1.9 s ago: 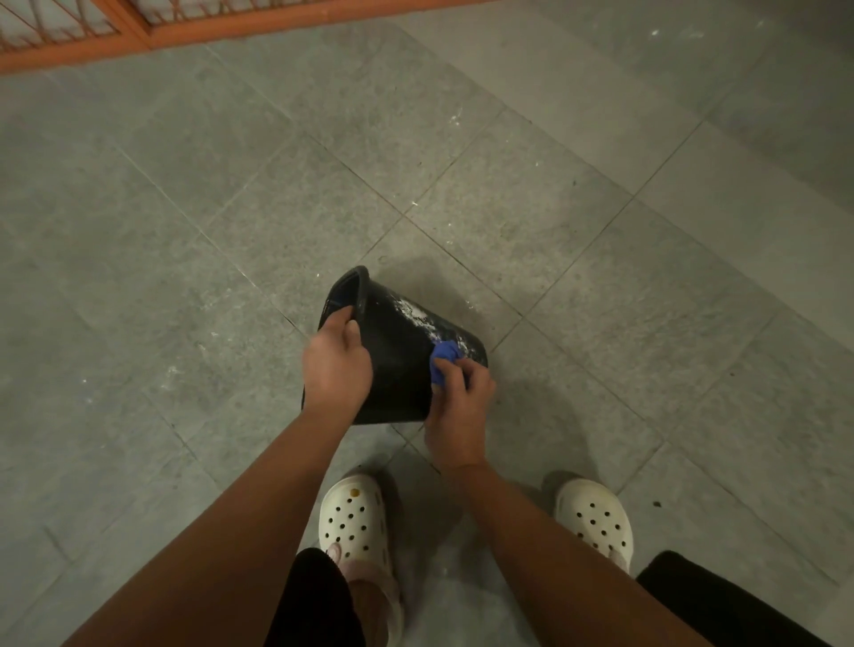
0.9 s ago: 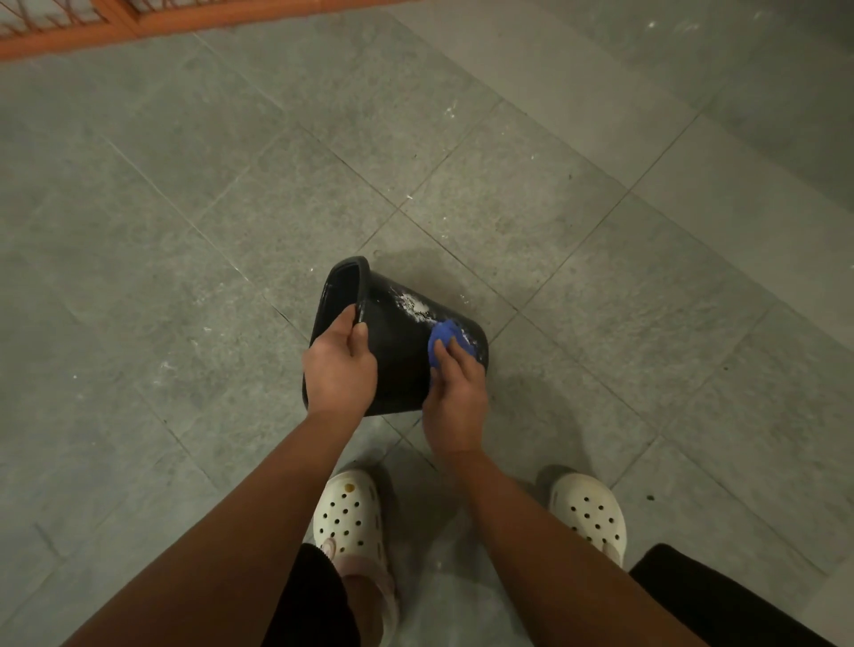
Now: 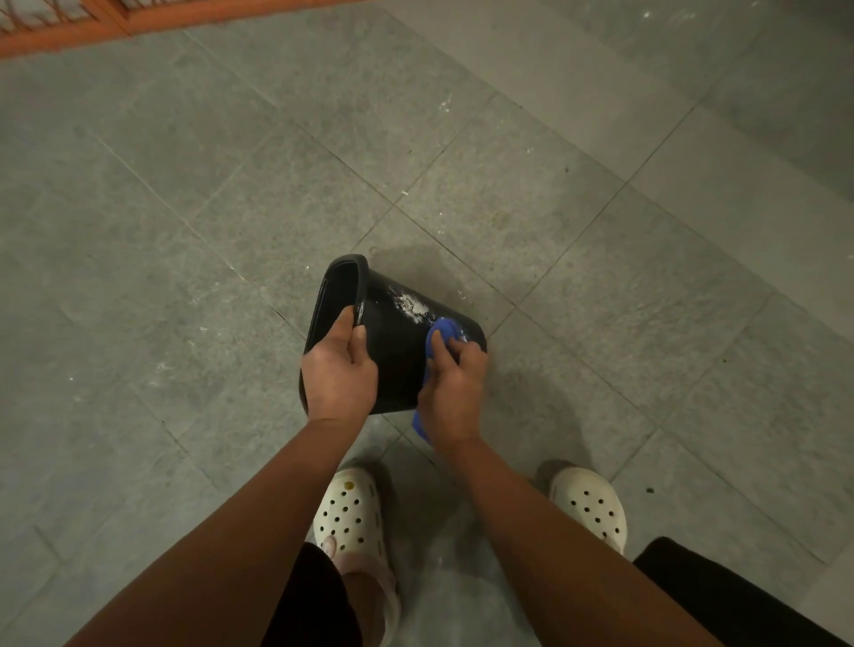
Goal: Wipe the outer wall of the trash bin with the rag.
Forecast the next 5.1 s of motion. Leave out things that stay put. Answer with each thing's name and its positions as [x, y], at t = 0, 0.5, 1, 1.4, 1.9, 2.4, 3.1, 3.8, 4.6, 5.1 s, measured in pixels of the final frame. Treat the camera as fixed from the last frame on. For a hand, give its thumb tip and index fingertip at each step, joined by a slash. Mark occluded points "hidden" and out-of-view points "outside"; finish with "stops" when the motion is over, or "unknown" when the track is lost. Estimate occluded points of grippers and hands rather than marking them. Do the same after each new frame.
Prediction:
blue rag: [439, 355] [441, 328] [452, 335] [455, 323] [459, 360] [458, 364] [452, 337] [457, 354] [462, 355] [460, 366]
right hand: [431, 368]/[438, 333] [444, 359]/[443, 321] [453, 360]/[460, 310] [460, 359]/[460, 309] [469, 359]/[474, 313] [466, 355]/[473, 324] [447, 371]/[454, 323] [454, 365]/[463, 333] [461, 354]/[473, 318] [461, 361]/[476, 330]

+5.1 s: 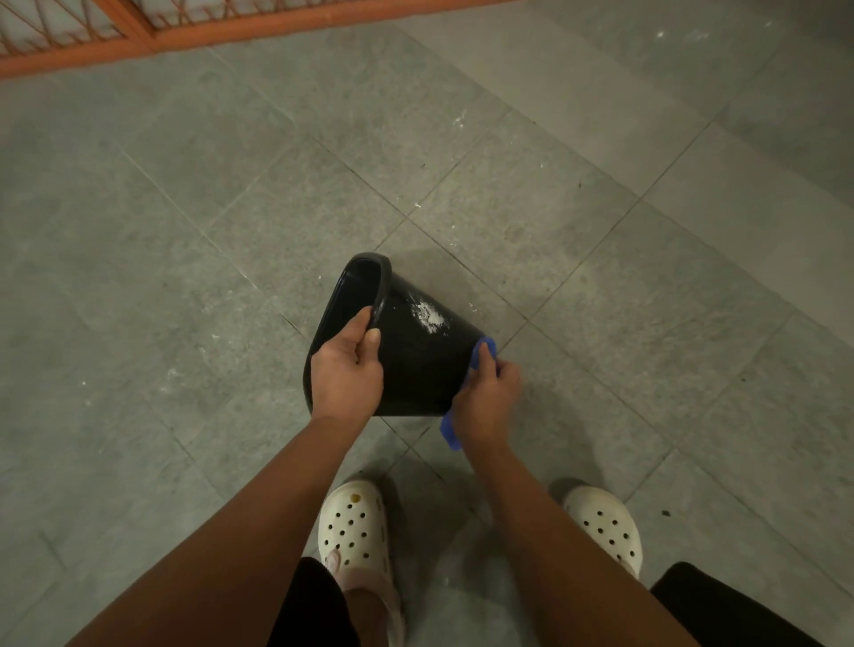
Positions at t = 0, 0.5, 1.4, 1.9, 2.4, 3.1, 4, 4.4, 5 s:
blue rag: [471, 379] [457, 346] [451, 364] [433, 359] [433, 359] [449, 355] [420, 333] [424, 341] [435, 362]
left hand: [369, 332]/[362, 304] [373, 335]/[367, 309] [386, 339]/[387, 299] [381, 336]/[382, 300] [389, 338]/[390, 299] [382, 336]/[384, 310] [375, 332]/[387, 307] [383, 336]/[387, 306] [380, 340]/[386, 304]
right hand: [472, 374]/[488, 343] [450, 372]/[461, 336] [440, 360]/[464, 327] [425, 365]/[452, 320] [432, 355]/[452, 312] [454, 334]/[458, 312] [417, 347]/[421, 302] [423, 345]/[432, 301] [443, 337]/[443, 291]

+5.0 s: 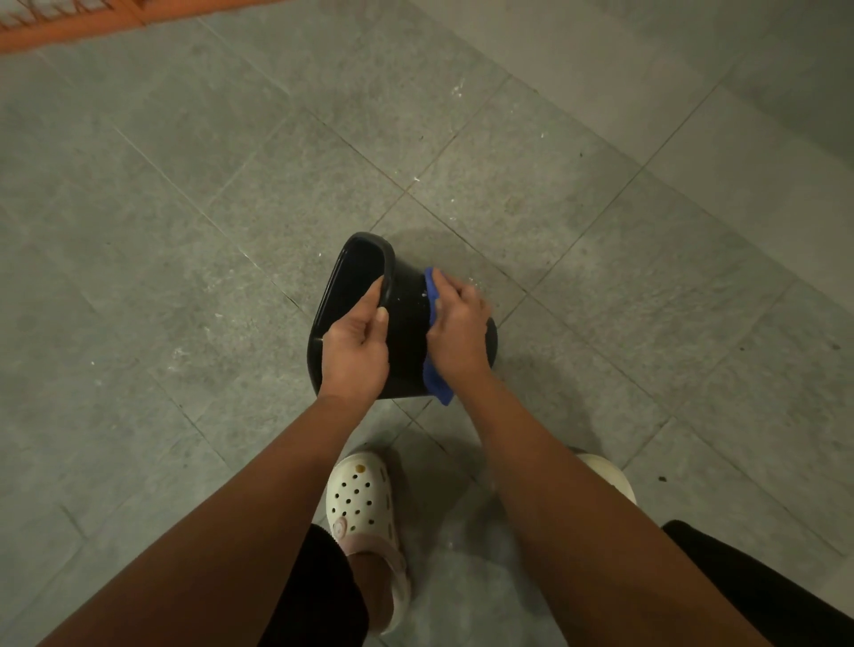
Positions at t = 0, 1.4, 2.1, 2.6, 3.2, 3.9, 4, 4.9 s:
blue rag: [435, 334] [430, 318] [434, 336] [423, 316] [430, 340] [430, 340] [421, 327] [433, 311]
left hand: [380, 311]/[386, 275] [376, 306]/[382, 273] [372, 288]/[378, 275] [374, 293]/[386, 281] [379, 296]/[391, 279] [372, 301]/[375, 283] [372, 300]/[381, 281] [386, 303]/[405, 283]
right hand: [443, 309]/[442, 262] [441, 310]/[436, 266] [439, 312]/[440, 290] [427, 313]/[421, 273] [436, 322]/[438, 281] [433, 332]/[434, 286] [422, 319]/[420, 277] [418, 322]/[426, 285]

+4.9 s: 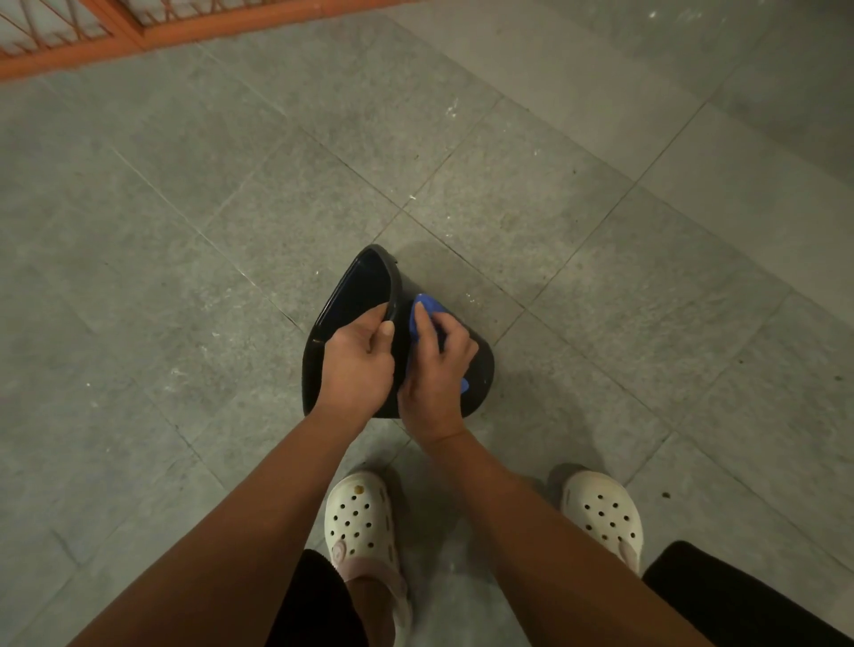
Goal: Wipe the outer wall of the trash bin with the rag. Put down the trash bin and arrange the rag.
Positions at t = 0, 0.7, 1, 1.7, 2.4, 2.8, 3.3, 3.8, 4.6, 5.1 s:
black trash bin: [394, 340] [390, 348] [389, 342] [389, 346] [390, 351] [391, 351] [388, 339] [372, 296] [391, 321] [392, 324]
blue rag: [430, 331] [459, 385] [455, 383] [491, 382] [461, 351] [504, 358] [514, 364] [463, 378] [496, 385] [531, 346]
left hand: [383, 323]/[401, 303] [365, 323]/[375, 303] [366, 318]/[377, 300] [355, 314]/[360, 293] [357, 317]/[365, 298] [355, 317]/[354, 296] [362, 308]/[372, 291] [406, 325]/[408, 296] [449, 403]/[459, 374] [520, 378]/[528, 345]
right hand: [415, 343]/[423, 305] [464, 353]/[465, 319] [462, 370]/[474, 333] [500, 364]/[518, 330] [434, 384]/[445, 333] [480, 382]/[493, 330] [483, 381]/[493, 335] [468, 356]/[468, 323] [499, 366]/[502, 340] [526, 343]/[537, 338]

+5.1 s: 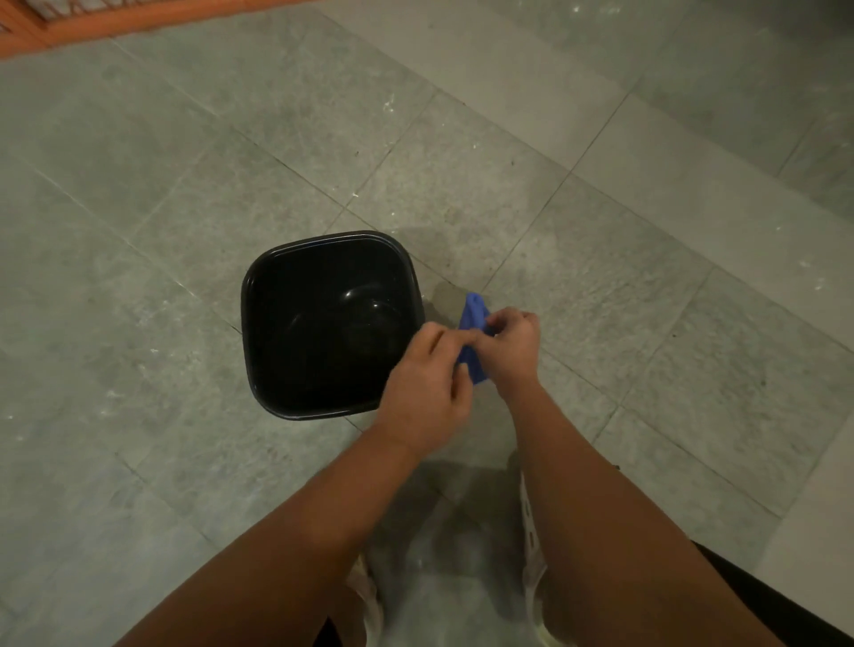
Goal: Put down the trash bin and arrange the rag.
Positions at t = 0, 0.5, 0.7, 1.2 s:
blue rag: [474, 336] [492, 325] [484, 328] [472, 320]
left hand: [461, 369]/[467, 336] [496, 339]/[483, 350] [482, 338]/[471, 343] [462, 349]/[456, 323]
right hand: [471, 334]/[482, 329] [497, 312]/[505, 309] [493, 313]/[496, 299] [491, 348]/[491, 313]

